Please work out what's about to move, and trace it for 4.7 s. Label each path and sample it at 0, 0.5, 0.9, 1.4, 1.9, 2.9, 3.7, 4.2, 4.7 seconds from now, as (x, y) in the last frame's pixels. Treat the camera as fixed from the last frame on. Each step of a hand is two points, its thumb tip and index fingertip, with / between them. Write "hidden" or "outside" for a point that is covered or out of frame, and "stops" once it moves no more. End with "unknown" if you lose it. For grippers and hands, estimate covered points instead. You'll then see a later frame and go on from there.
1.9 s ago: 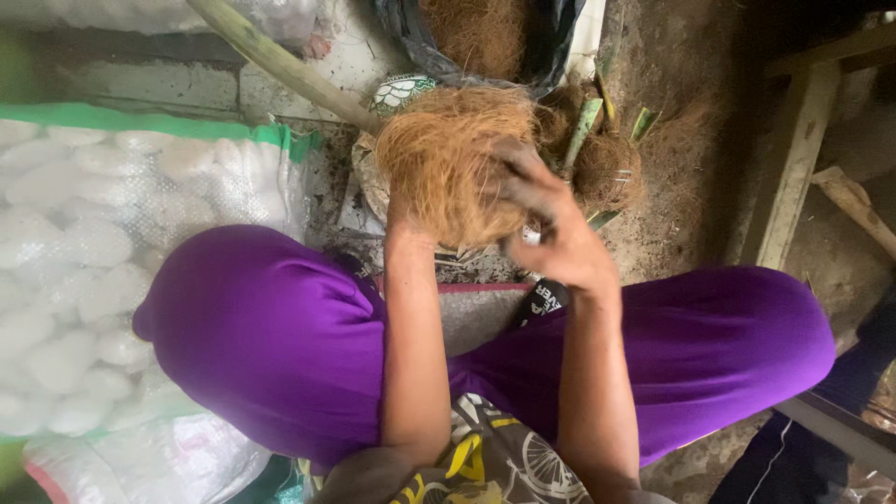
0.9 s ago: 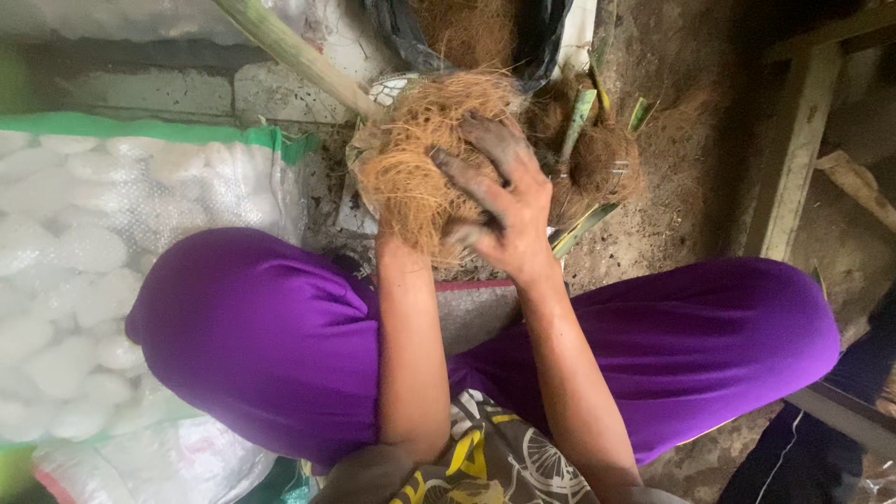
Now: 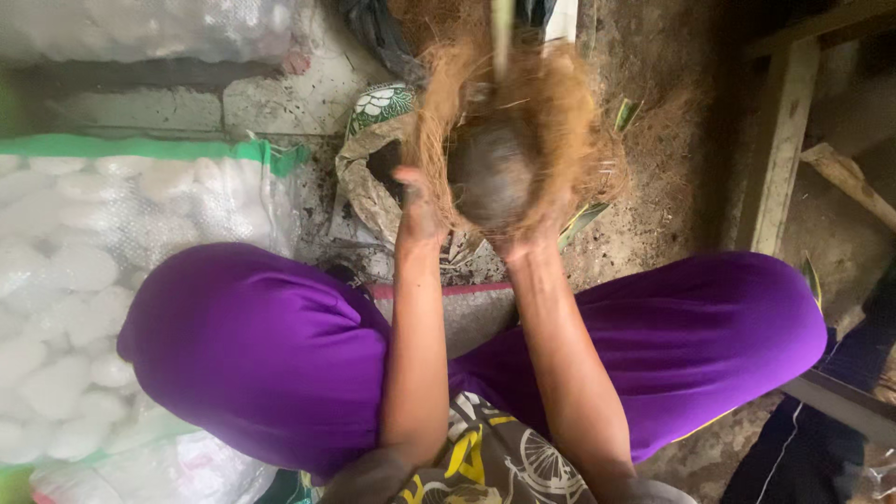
snake plant with root ball: (494, 171) (484, 182) (471, 178) (446, 169) (494, 163) (457, 150) (482, 150) (493, 151) (458, 161)
clump of brown coconut fiber: (518, 133) (497, 147) (471, 153) hidden hidden hidden hidden hidden hidden
left hand: (400, 163)/(427, 106) (458, 178)/(448, 149) (458, 175)/(433, 127) (368, 191)/(425, 125) (388, 150)/(370, 90) (404, 137)/(438, 118) (438, 145)/(449, 127) (456, 167)/(427, 111) (446, 168)/(424, 123)
right hand: (534, 187)/(534, 105) (593, 168)/(587, 138) (491, 176)/(501, 124) (432, 201)/(477, 121) (525, 153)/(543, 131) (483, 168)/(559, 114) (483, 193)/(581, 88) (551, 134)/(569, 128) (520, 140)/(556, 117)

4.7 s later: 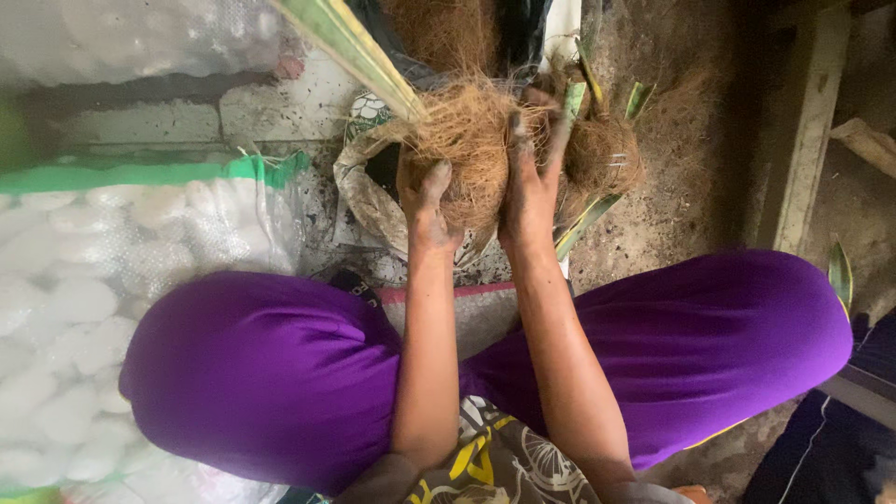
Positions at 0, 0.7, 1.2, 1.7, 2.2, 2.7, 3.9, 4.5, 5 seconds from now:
snake plant with root ball: (459, 161) (455, 171) (464, 177) (442, 189) (422, 155) (422, 172) (429, 112) (453, 155) (429, 149)
clump of brown coconut fiber: hidden hidden hidden hidden hidden (455, 40) (479, 33) (480, 48) (454, 54)
left hand: (446, 169)/(424, 122) (427, 180)/(418, 121) (412, 149)/(402, 108) (382, 165)/(403, 144) (358, 117)/(390, 100) (363, 135)/(393, 119) (371, 70)/(406, 40) (406, 95)/(435, 87) (381, 89)/(413, 83)
right hand: (523, 136)/(562, 108) (510, 164)/(488, 119) (520, 128)/(490, 112) (487, 117)/(477, 97) (480, 50)/(487, 53) (481, 57)/(501, 44) (520, 63)/(523, 52) (499, 78)/(517, 44) (485, 86)/(496, 57)

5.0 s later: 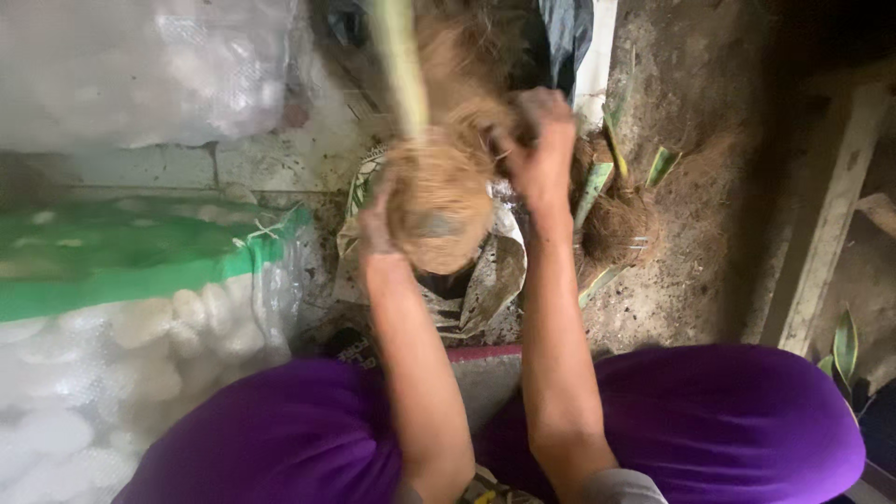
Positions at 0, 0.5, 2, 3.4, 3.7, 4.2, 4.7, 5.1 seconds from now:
snake plant with root ball: (438, 207) (419, 203) (411, 251) (505, 254) (508, 237) (459, 221) (463, 255) (481, 246)
clump of brown coconut fiber: (469, 101) (461, 108) (409, 213) hidden hidden hidden hidden hidden
left hand: (390, 143)/(424, 136) (394, 147)/(426, 138) (375, 189)/(412, 172) (484, 268)/(447, 174) (498, 242)/(468, 179) (452, 213)/(408, 174) (430, 246)/(416, 197) (417, 302)/(300, 251)
right hand: (500, 135)/(515, 107) (520, 112)/(534, 87) (521, 114)/(550, 80) (505, 239)/(572, 197) (585, 190)/(615, 161) (471, 234)/(485, 166) (451, 286)/(464, 211) (467, 253)/(501, 205)

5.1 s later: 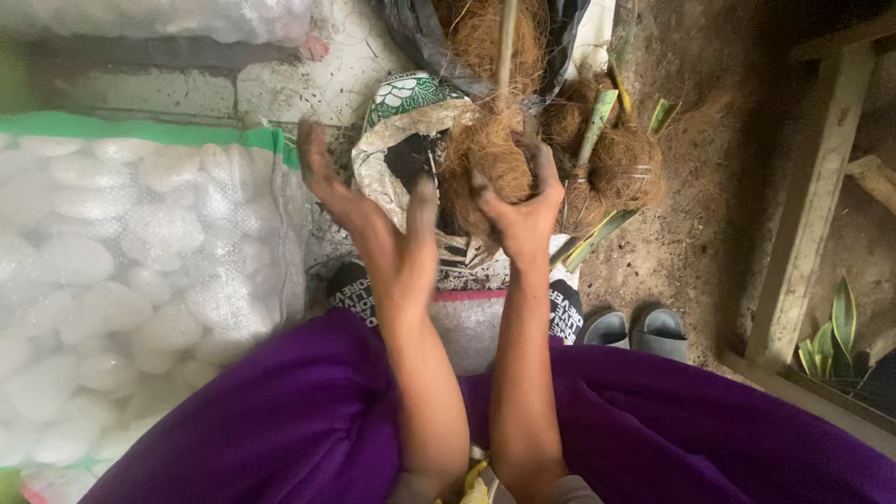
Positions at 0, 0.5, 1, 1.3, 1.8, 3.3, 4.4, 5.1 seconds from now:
snake plant with root ball: (490, 175) (491, 175) (483, 201) (490, 206) (519, 199) (446, 179) (500, 202) (479, 197)
left hand: (431, 193)/(319, 149) (509, 161)/(438, 97) (476, 132)/(485, 123) (474, 153)/(489, 146) (512, 182)/(508, 151) (407, 139)/(399, 118) (503, 207)/(511, 133) (436, 157)/(458, 145)
right hand: (477, 179)/(510, 135) (484, 166)/(503, 142) (475, 224)/(489, 159) (500, 221)/(504, 164) (564, 193)/(571, 141) (426, 251)/(467, 137) (557, 186)/(520, 172) (587, 172)/(580, 114)

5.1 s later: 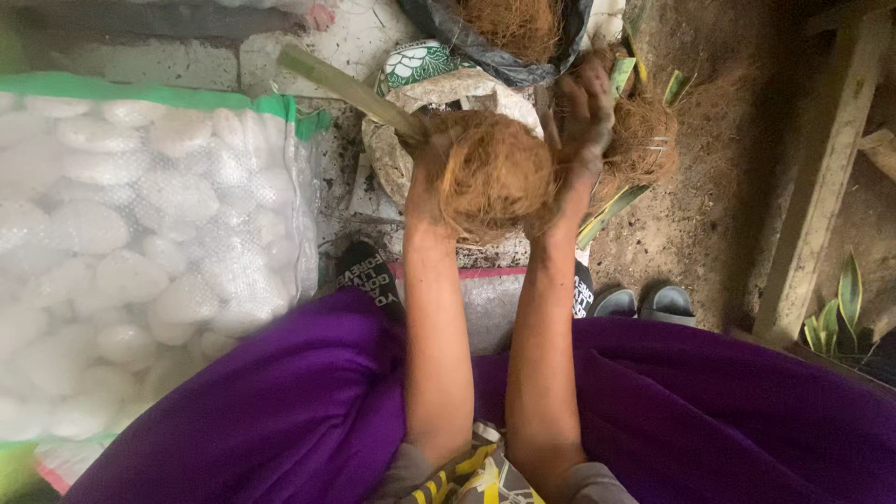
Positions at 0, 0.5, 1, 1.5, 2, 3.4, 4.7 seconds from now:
snake plant with root ball: (490, 172) (455, 132) (475, 135) (482, 135) (477, 150) (499, 167) (506, 171)
left hand: (447, 130)/(468, 119) (392, 79)/(421, 73) (428, 81)/(455, 76) (451, 127)/(466, 82) (422, 123)/(462, 114) (476, 146)/(478, 88) (460, 145)/(490, 116)
right hand: (603, 144)/(594, 85) (474, 203)/(575, 99) (437, 191)/(529, 122) (540, 163)/(559, 123) (460, 222)/(569, 136) (489, 202)/(517, 125) (563, 155)/(606, 102)

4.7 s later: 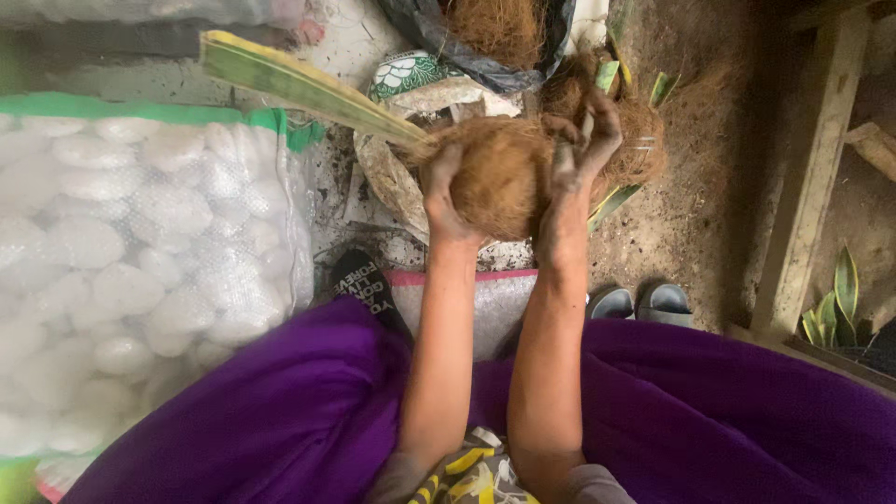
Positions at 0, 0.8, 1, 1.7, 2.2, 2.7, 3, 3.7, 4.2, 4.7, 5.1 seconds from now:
snake plant with root ball: (497, 175) (490, 159) (488, 161) (523, 169) (480, 152) (510, 155) (493, 173) (482, 160) (485, 161) (492, 192) (483, 170)
left hand: (451, 150)/(480, 122) (436, 142)/(458, 122) (466, 151)/(425, 120) (511, 152)/(501, 107) (405, 133)/(413, 111) (476, 141)/(456, 104) (479, 181)/(470, 73) (444, 150)/(457, 141) (487, 172)/(453, 115) (466, 177)/(482, 149) (427, 152)/(443, 132)
right hand: (551, 157)/(591, 104) (544, 166)/(543, 102) (567, 164)/(541, 119) (582, 151)/(546, 124) (599, 147)/(595, 82) (551, 141)/(564, 116) (557, 170)/(522, 123) (554, 202)/(591, 104) (531, 149)/(528, 122) (554, 162)/(551, 115) (494, 194)/(518, 129)

